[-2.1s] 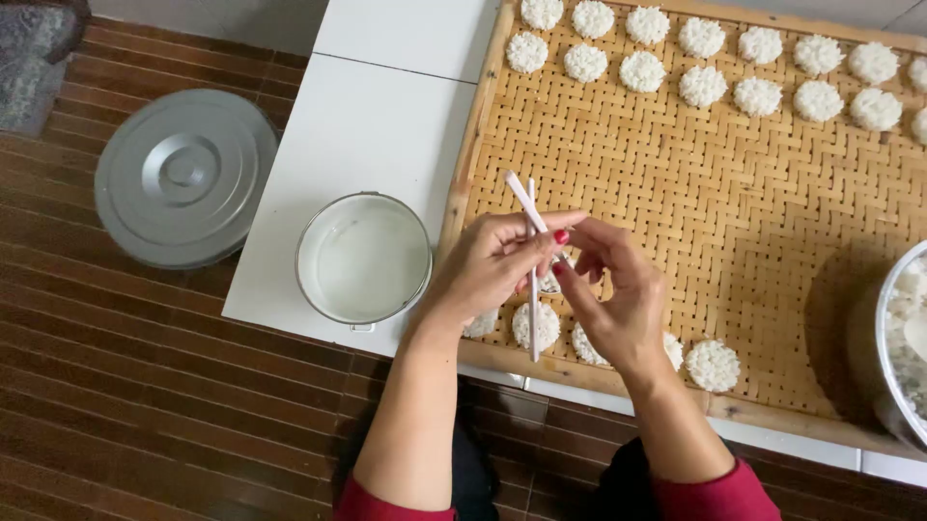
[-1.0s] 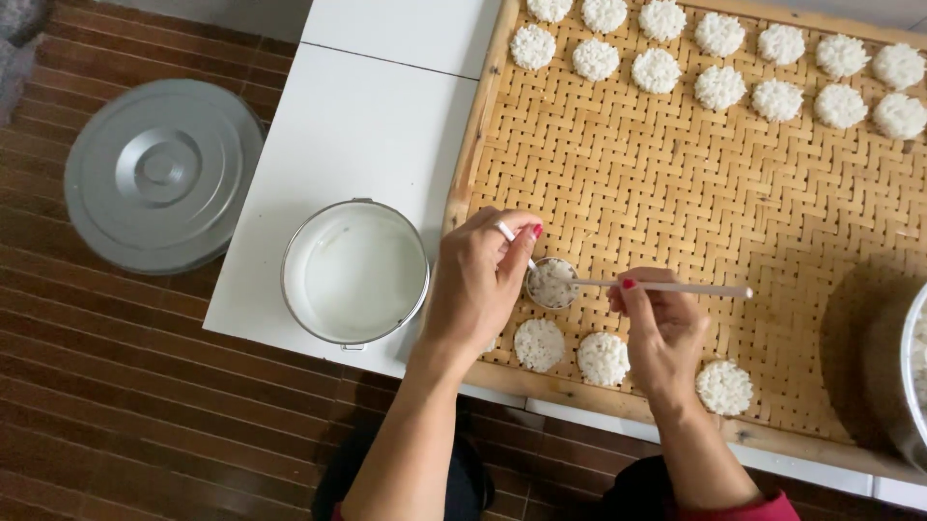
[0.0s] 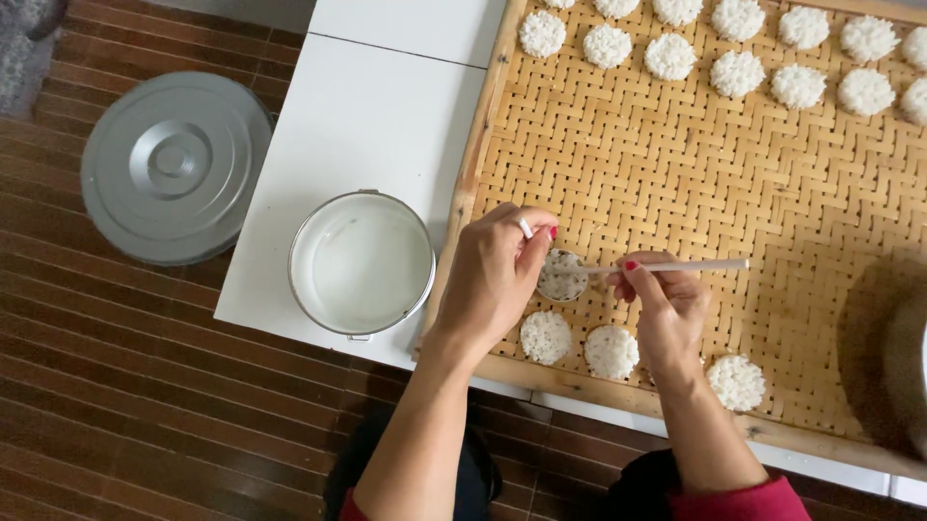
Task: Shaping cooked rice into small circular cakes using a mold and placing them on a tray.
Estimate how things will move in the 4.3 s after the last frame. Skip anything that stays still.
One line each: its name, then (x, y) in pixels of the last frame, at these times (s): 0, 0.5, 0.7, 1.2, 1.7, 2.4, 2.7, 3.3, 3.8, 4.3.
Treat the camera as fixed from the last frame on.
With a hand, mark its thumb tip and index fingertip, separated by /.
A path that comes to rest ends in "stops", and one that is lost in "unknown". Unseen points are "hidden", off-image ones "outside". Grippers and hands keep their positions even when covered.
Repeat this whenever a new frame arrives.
white chopstick: (526, 230) (528, 230) (529, 231) (533, 232) (534, 232) (614, 278) (563, 281) (553, 258) stops
white chopstick: (660, 266) (671, 271) (652, 271) (679, 267) (672, 268) (639, 287) (580, 250) (566, 232) stops
left hand: (548, 232)/(558, 227) (546, 234)/(558, 228) (546, 234)/(558, 231) (551, 240)/(565, 236) (549, 238)/(562, 235) (642, 294)/(653, 287) (578, 256)/(595, 245) (562, 231)/(567, 216) stops
right hand: (631, 265)/(622, 264) (647, 265)/(634, 263) (627, 270)/(617, 269) (663, 260)/(655, 258) (657, 263)/(645, 259) (606, 285)/(607, 287) (857, 326)/(872, 302) outside outside outside

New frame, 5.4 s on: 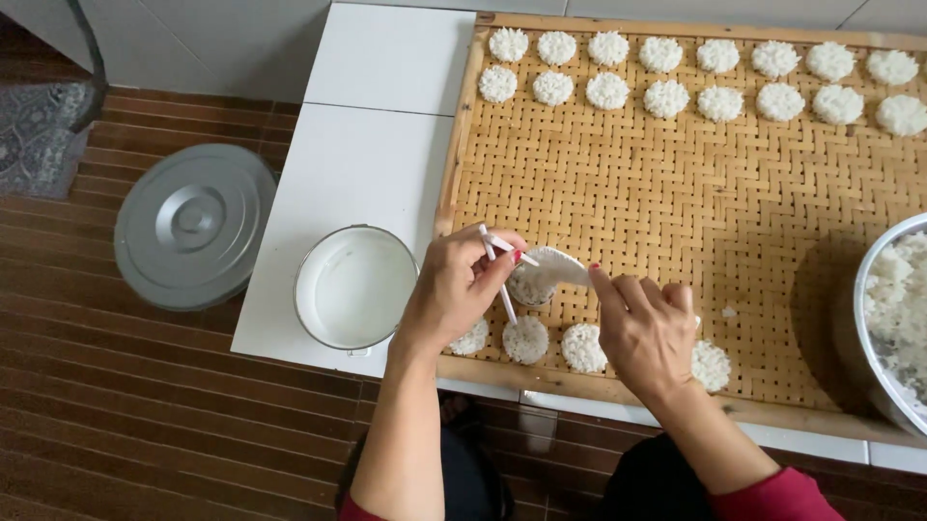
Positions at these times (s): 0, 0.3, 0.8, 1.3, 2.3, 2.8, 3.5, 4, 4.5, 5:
white chopstick: (498, 275) (502, 277) (500, 276) (494, 273) (494, 239) (496, 241) (496, 239) stops
white chopstick: (513, 250) (515, 251) (513, 250) (506, 245) (634, 245) (621, 265) (620, 270) (611, 266) stops
white rice paddle: (565, 268) (566, 261) (569, 255) (887, 277) (886, 358) hidden hidden hidden hidden hidden
left hand: (513, 254)/(527, 246) (518, 256)/(534, 248) (514, 255)/(527, 249) (508, 252)/(517, 244) (525, 247)/(534, 238) (511, 229)/(519, 231) (513, 233)/(521, 236) (509, 233)/(519, 237) stops
right hand: (620, 292)/(595, 270) (616, 286)/(598, 264) (607, 281)/(601, 260) (893, 333)/(923, 306) (615, 249)/(610, 240) (615, 263)/(602, 259) (620, 264)/(608, 261) (610, 262)/(596, 260) (605, 266)/(593, 265) (603, 266)/(590, 266)

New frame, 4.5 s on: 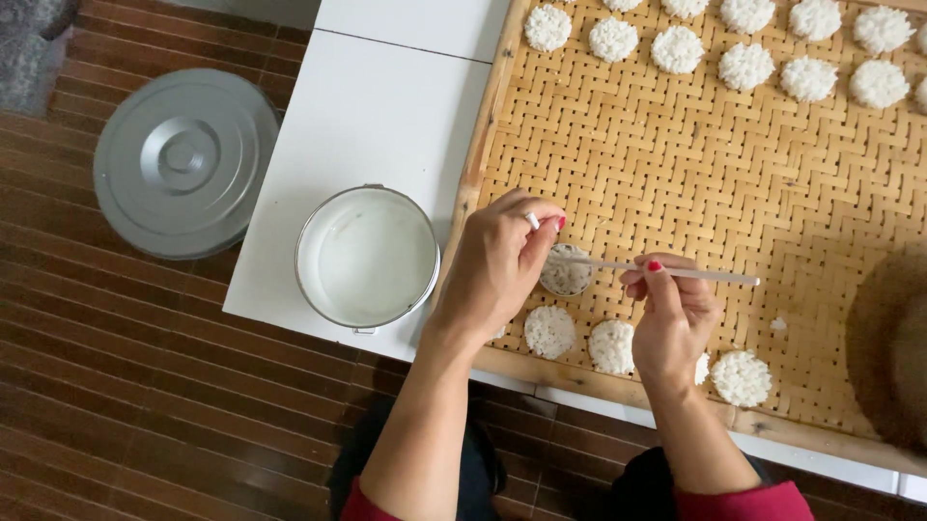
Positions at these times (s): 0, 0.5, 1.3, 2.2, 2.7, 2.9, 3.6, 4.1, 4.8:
white chopstick: (535, 223) (535, 224) (545, 240) (544, 239) stops
white chopstick: (656, 269) (658, 269) (682, 274) (684, 265) (668, 263) (671, 260) (670, 259) (656, 262) (666, 267)
right hand: (656, 262)/(643, 260) (653, 261)/(637, 259) (688, 267)/(677, 267) (696, 260)/(687, 259) (668, 257)/(655, 256) (678, 255)/(665, 252) (671, 252)/(660, 249) (655, 255)/(643, 255) (664, 261)/(649, 263)

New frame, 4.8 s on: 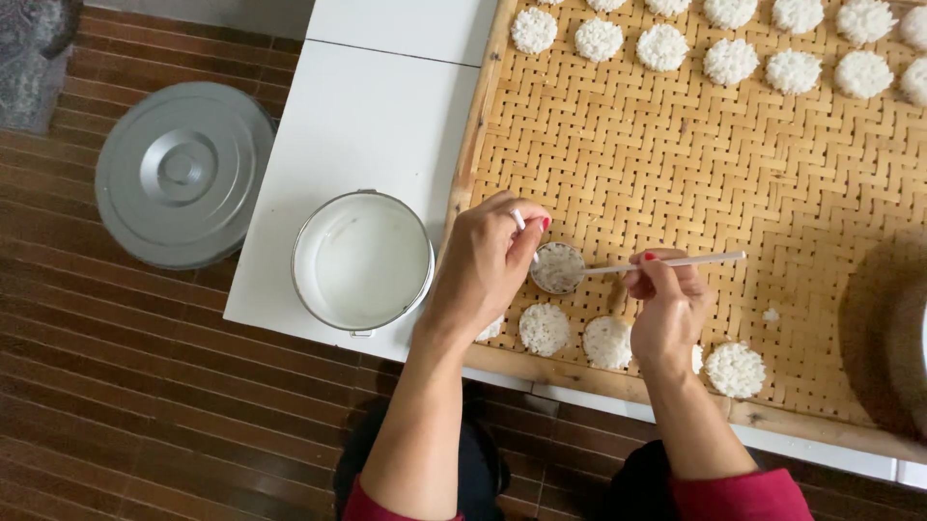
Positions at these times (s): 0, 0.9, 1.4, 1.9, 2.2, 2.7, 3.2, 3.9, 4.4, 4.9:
white chopstick: (656, 263) (643, 256) (653, 253) (663, 253) (662, 260) (671, 263) (673, 263) (665, 256) (664, 257) (584, 280)
right hand: (653, 257)/(639, 260) (643, 249)/(628, 249) (651, 247)/(636, 245) (666, 248)/(654, 250) (658, 255)/(645, 255) (676, 257)/(661, 259) (685, 254)/(671, 256) (667, 249)/(656, 254) (667, 248)/(653, 252) (572, 273)/(564, 276)

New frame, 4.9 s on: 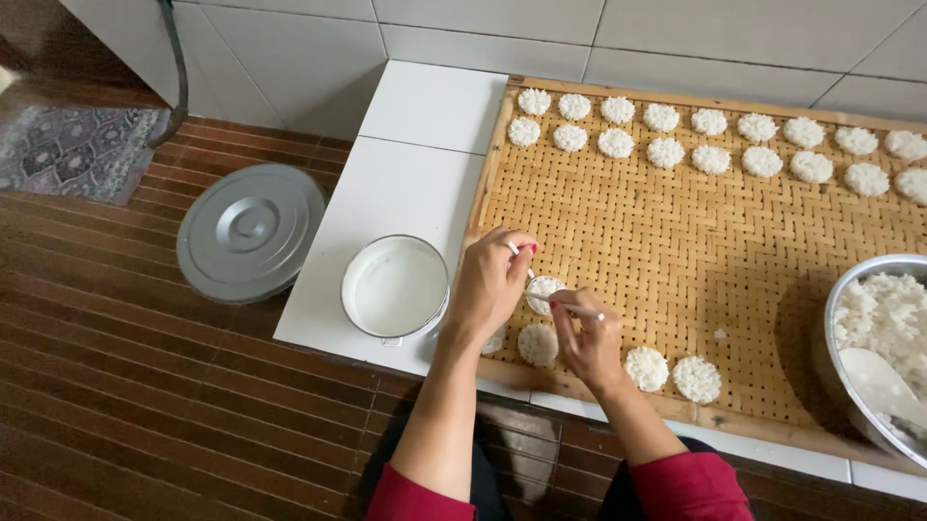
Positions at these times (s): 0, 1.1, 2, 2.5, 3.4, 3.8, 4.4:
white chopstick: (521, 260) (504, 233) (505, 229) (460, 211) stops
white chopstick: (568, 305) (623, 277) (493, 184) (437, 176) stops
small ring mold: hidden hidden (498, 284) (487, 277) (484, 277) (484, 276) (510, 255)
left hand: (526, 248)/(534, 249) (517, 234)/(524, 231) (487, 205)/(495, 196) (431, 191)/(437, 183) stops
right hand: (559, 300)/(552, 302) (622, 273)/(614, 275) (561, 303)/(567, 260) (511, 301)/(487, 249) (504, 300)/(488, 246) (507, 296)/(484, 250) (519, 279)/(519, 232)

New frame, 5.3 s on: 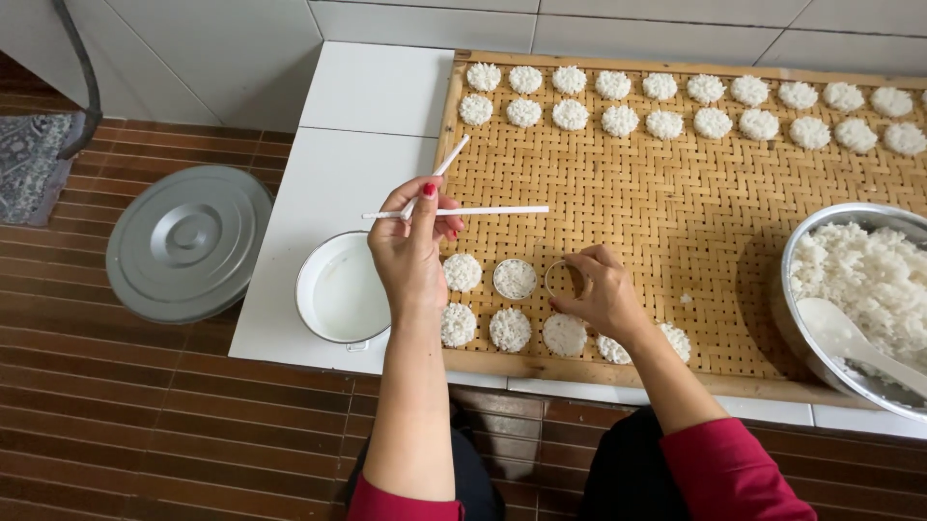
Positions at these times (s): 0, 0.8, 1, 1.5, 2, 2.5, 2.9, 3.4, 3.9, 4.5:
white chopstick: (456, 211) (490, 220) (537, 231) (588, 247) (590, 238) (590, 234) (590, 237) (588, 238) (586, 238) (577, 237)
white chopstick: (436, 175) (482, 181) (535, 193) (596, 210) (598, 199) (601, 196) (600, 199) (597, 200) (596, 199) (585, 198)
white rice paddle: (850, 342) (850, 342) (837, 344) (885, 310) (900, 334) (885, 338) (823, 326) (818, 324) (849, 341) (857, 345)
left hand: (431, 189)/(437, 180) (472, 197)/(476, 188) (522, 207)/(526, 198) (583, 221)/(587, 215) (583, 212)/(589, 207) (582, 209)/(593, 204) (584, 212)/(587, 204) (582, 215)/(587, 207) (580, 214)/(583, 209) (575, 212)/(578, 205)
right hand: (553, 304)/(565, 260) (865, 347)/(890, 338) (857, 381)/(854, 366) (912, 344)/(898, 323) (918, 367)/(904, 348) (905, 378)/(891, 353) (847, 354)/(827, 344) (850, 348)/(824, 331) (868, 374)/(855, 353) (877, 384)/(877, 359)

